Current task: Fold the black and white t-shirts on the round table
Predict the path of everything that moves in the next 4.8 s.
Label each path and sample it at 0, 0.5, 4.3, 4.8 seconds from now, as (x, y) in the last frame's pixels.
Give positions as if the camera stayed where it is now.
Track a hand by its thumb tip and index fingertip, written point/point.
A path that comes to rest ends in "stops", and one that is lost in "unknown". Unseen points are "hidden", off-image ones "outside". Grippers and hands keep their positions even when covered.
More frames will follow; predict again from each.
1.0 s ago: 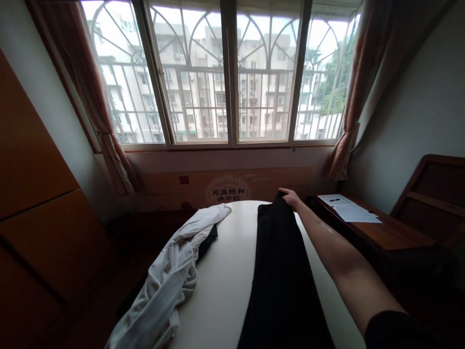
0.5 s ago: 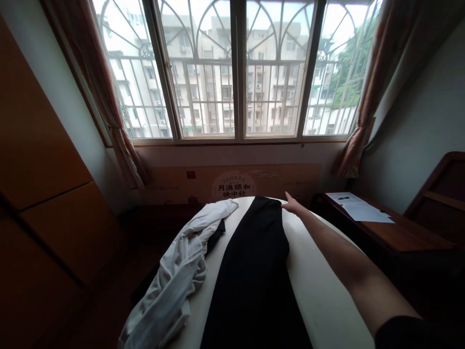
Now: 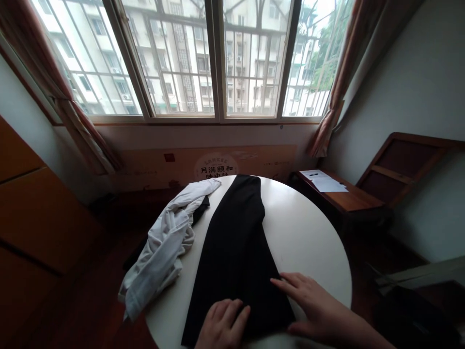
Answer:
black t-shirt: (236, 257) (238, 258) (254, 243) (251, 239)
left hand: (246, 341)/(249, 310) (251, 316)/(263, 312) (231, 203)/(218, 197) (227, 210)/(221, 198)
right hand: (295, 335)/(272, 281) (294, 328)/(276, 296) (310, 261)/(297, 248) (249, 197)/(253, 194)

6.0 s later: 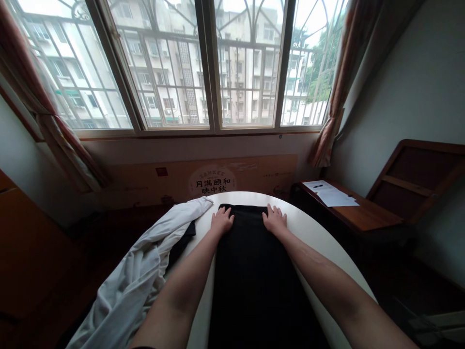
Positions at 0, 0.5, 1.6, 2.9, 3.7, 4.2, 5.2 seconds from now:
black t-shirt: (256, 273) (256, 268) (256, 278) (261, 306) outside outside outside
left hand: (232, 215)/(228, 208) (233, 202)/(229, 202) (236, 221)/(230, 214) (259, 278)/(256, 254) outside outside unknown
right hand: (264, 213)/(268, 206) (264, 207)/(267, 207) (265, 218)/(265, 203) (304, 324)/(290, 285) outside outside outside

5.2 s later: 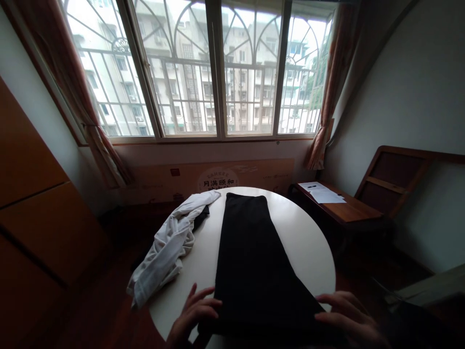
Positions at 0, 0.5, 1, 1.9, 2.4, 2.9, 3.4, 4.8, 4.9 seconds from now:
black t-shirt: (258, 264) (257, 266) (256, 269) (250, 243) (249, 241) stops

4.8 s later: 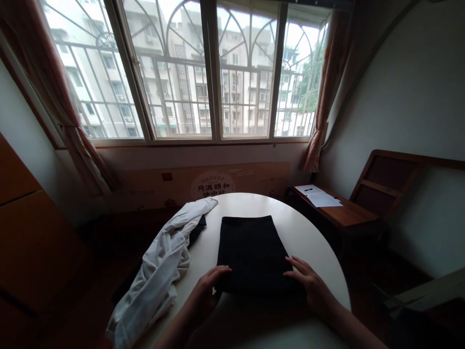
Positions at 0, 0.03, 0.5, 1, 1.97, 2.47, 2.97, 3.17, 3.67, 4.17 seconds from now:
black t-shirt: (253, 254) (253, 254) (257, 243) (316, 242) (300, 219) (300, 220) (297, 224) stops
left hand: (218, 291)/(232, 272) (218, 291)/(232, 272) (225, 262)/(225, 258) (270, 203)/(264, 203) (287, 245)/(294, 242) (290, 257)/(295, 249) (292, 285)/(302, 281) (277, 295)/(288, 289) (254, 260)/(258, 261) (233, 242)/(235, 252)
right hand: (308, 289)/(284, 277) (306, 288)/(284, 277) (295, 263)/(290, 256) unknown

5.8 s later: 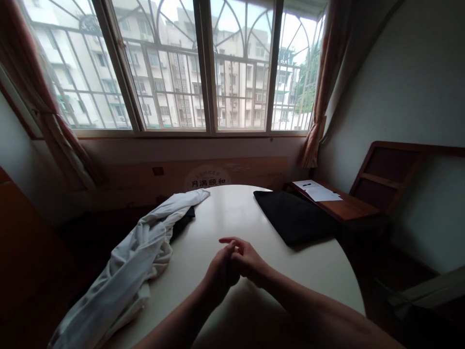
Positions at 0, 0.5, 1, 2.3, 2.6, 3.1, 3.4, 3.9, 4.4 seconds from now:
left hand: (237, 240)/(238, 259) (231, 246)/(232, 247) (225, 259)/(223, 252) (232, 257)/(233, 255) (232, 257)/(233, 254) (230, 257)/(232, 253) (229, 256)/(230, 254) stops
right hand: (228, 259)/(218, 244) (235, 241)/(231, 231) (254, 249)/(253, 241) (256, 250)/(257, 242) (254, 252)/(256, 245) (253, 247)/(251, 239) (248, 243)/(248, 236) (251, 241)/(249, 233) (253, 244)/(247, 232)

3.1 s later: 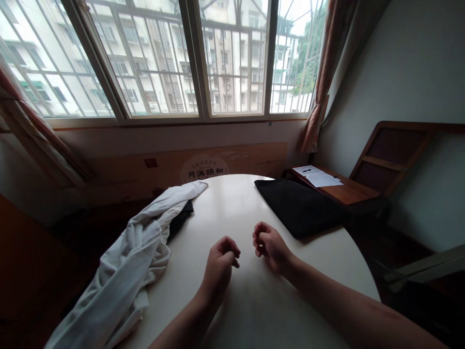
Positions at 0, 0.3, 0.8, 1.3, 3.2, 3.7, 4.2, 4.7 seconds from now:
white t-shirt: (125, 264) (125, 264) (125, 264) (125, 264) (252, 271) (253, 281) (253, 290) (254, 298)
off-white t-shirt: (150, 271) (150, 271) (150, 271) (150, 271) (109, 303) (109, 293) (106, 285) (110, 291)
left hand: (235, 258)/(237, 253) (234, 257)/(235, 255) (231, 257)/(231, 254) (231, 256)/(232, 253) (197, 245)/(194, 225) (175, 207)/(178, 207) (171, 221)/(167, 211) (223, 243)/(215, 246)
right hand: (259, 245)/(256, 236) (254, 240)/(253, 232) (256, 238)/(254, 228) (259, 242)/(251, 227) (260, 226)/(250, 233) unknown

